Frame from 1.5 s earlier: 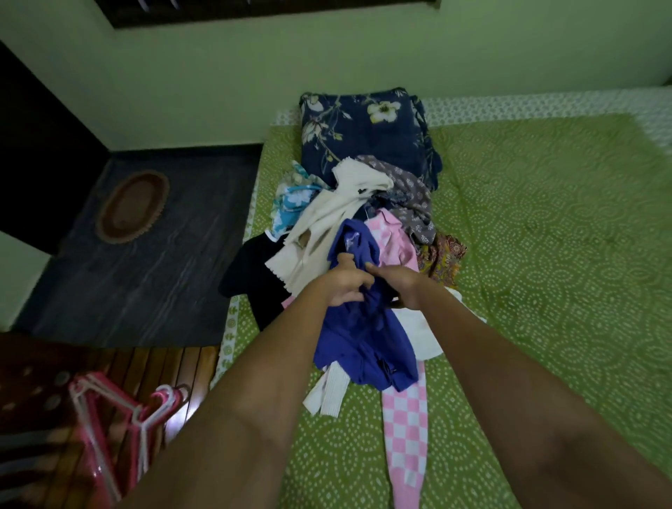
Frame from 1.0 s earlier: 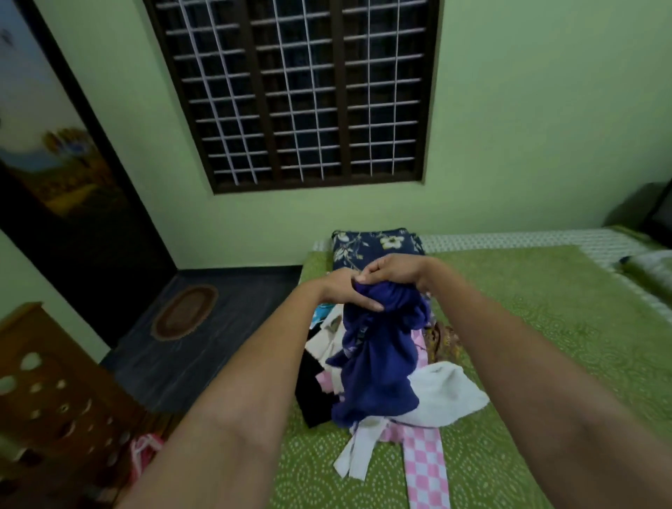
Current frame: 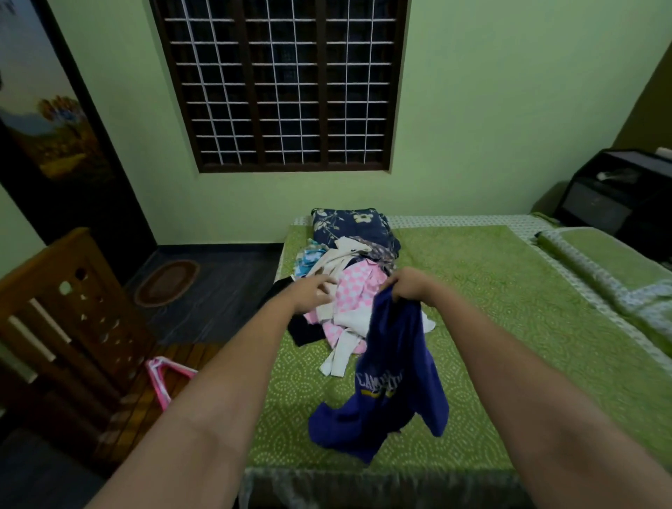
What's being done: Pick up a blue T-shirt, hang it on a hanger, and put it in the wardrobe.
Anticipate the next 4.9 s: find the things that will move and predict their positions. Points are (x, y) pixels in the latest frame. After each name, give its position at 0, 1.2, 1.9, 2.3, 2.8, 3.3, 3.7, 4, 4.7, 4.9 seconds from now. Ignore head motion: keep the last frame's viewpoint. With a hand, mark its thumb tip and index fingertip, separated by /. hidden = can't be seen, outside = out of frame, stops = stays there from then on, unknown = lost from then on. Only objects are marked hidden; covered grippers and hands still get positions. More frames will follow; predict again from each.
blue Cambridge T-shirt: (386, 383) (381, 314) (349, 360) (349, 360) (349, 360) (349, 360) (349, 360) (349, 360) (354, 370) (350, 368)
white plastic hanger: (194, 374) (194, 374) (194, 374) (194, 374) (194, 374) (183, 391) (189, 382) (242, 349) (392, 316) (391, 316)
left hand: (331, 298)/(334, 290) (296, 193)/(300, 198) (333, 233)/(317, 239) (240, 299)/(233, 305) (166, 400)/(170, 405) (173, 400)/(168, 400) (175, 391)/(165, 396) (225, 352)/(227, 353) (353, 298)/(348, 292) (348, 291)/(338, 290)
right hand: (403, 297)/(380, 293) (457, 187)/(466, 188) (376, 233)/(379, 239) (284, 280)/(287, 283) (208, 373)/(209, 376) (200, 394)/(206, 396) (205, 382)/(204, 381) (260, 350)/(257, 344) (405, 310)/(400, 314) (405, 312)/(400, 315)

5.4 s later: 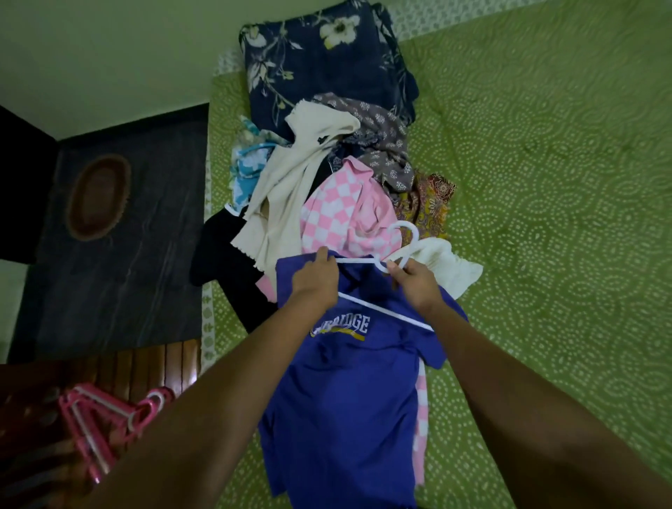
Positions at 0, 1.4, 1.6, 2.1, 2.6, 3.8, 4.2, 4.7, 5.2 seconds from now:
blue Cambridge T-shirt: (346, 378) outside outside outside hidden hidden hidden hidden hidden
right hand: (388, 262)/(389, 281) outside outside unknown

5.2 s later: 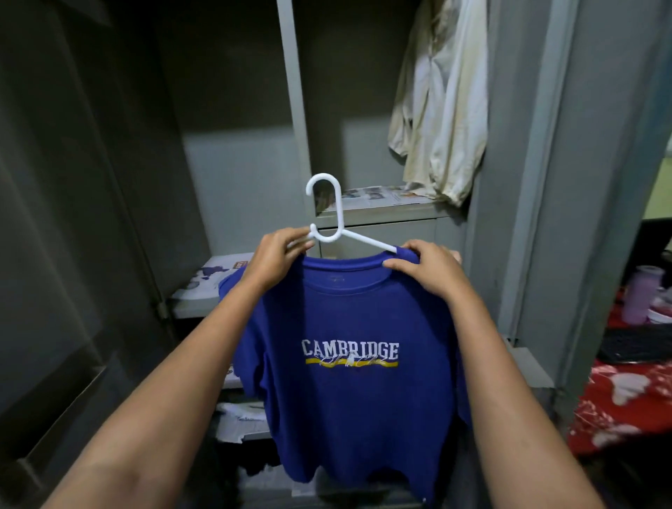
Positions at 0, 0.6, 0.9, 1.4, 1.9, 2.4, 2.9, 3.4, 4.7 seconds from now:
blue Cambridge T-shirt: (352, 378) (396, 303) (419, 205) (421, 126) (423, 116) (416, 121) (426, 114) (415, 110) (351, 102)
white plastic hanger: (339, 241) (412, 128) (439, 10) outside outside stops
left hand: (310, 244)/(310, 233) (294, 183)/(274, 161) (311, 110)/(288, 77) (331, 61)/(300, 13) (326, 57)/(293, 15) (329, 91)/(299, 50) (329, 113)/(304, 76) (328, 115)/(306, 78) (430, 272)/(437, 280)
right hand: (387, 259)/(400, 263) (469, 122)/(491, 136) outside outside outside (387, 169)/(378, 162) (383, 162)/(379, 154) (384, 191)/(390, 183) (538, 361)/(562, 368)

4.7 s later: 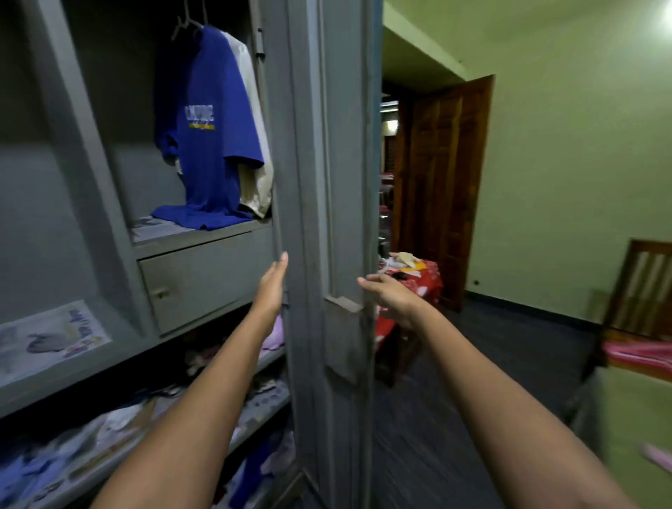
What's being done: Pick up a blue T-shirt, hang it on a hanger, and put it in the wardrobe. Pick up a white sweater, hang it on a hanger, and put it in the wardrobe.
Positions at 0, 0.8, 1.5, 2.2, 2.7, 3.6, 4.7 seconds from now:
left hand: (300, 253)/(294, 263) (507, 217)/(493, 224) (512, 188)/(507, 192) (590, 174)/(589, 179) outside outside outside
right hand: (366, 280)/(371, 284) (586, 256)/(595, 266) (574, 203)/(585, 212) (643, 186)/(654, 193) outside outside outside

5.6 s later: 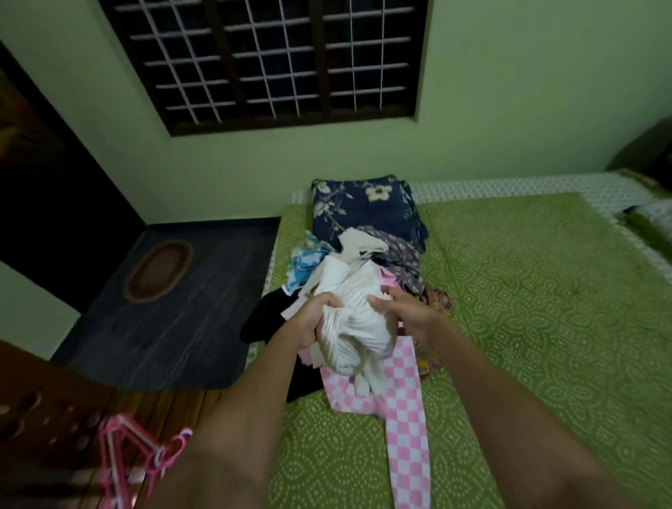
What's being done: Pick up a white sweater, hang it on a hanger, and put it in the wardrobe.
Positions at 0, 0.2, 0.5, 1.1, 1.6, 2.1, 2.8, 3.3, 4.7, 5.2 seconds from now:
white ribbed sweater: (355, 331) (353, 320) (354, 356) (325, 384) (277, 483) outside (254, 436) (307, 443) (349, 391) (349, 391)
left hand: (338, 306)/(344, 309) (315, 287)/(322, 295) (321, 337)/(308, 296) (292, 369)/(268, 389) outside outside outside outside (81, 459)/(90, 474) unknown
right hand: (365, 298)/(366, 298) (363, 281)/(370, 293) (329, 303)/(346, 313) (327, 340)/(323, 337) outside outside outside (365, 475)/(348, 454) (194, 413)/(198, 410) unknown

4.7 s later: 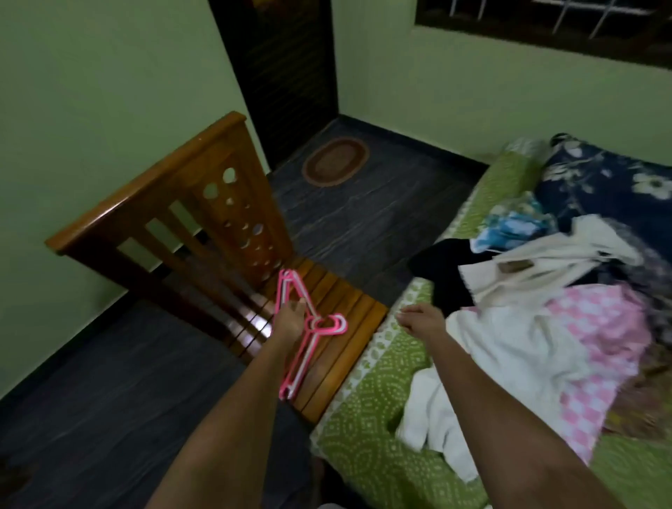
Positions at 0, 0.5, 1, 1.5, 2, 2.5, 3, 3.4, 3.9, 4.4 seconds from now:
white ribbed sweater: (509, 367) (509, 367) (509, 367) (509, 367) (483, 393) (483, 393) (484, 401) (504, 406) (541, 415) (643, 381)
pink plastic hanger: (302, 331) (302, 331) (304, 329) (451, 354) (591, 397) (584, 390) (584, 401) (612, 392) (662, 414) outside

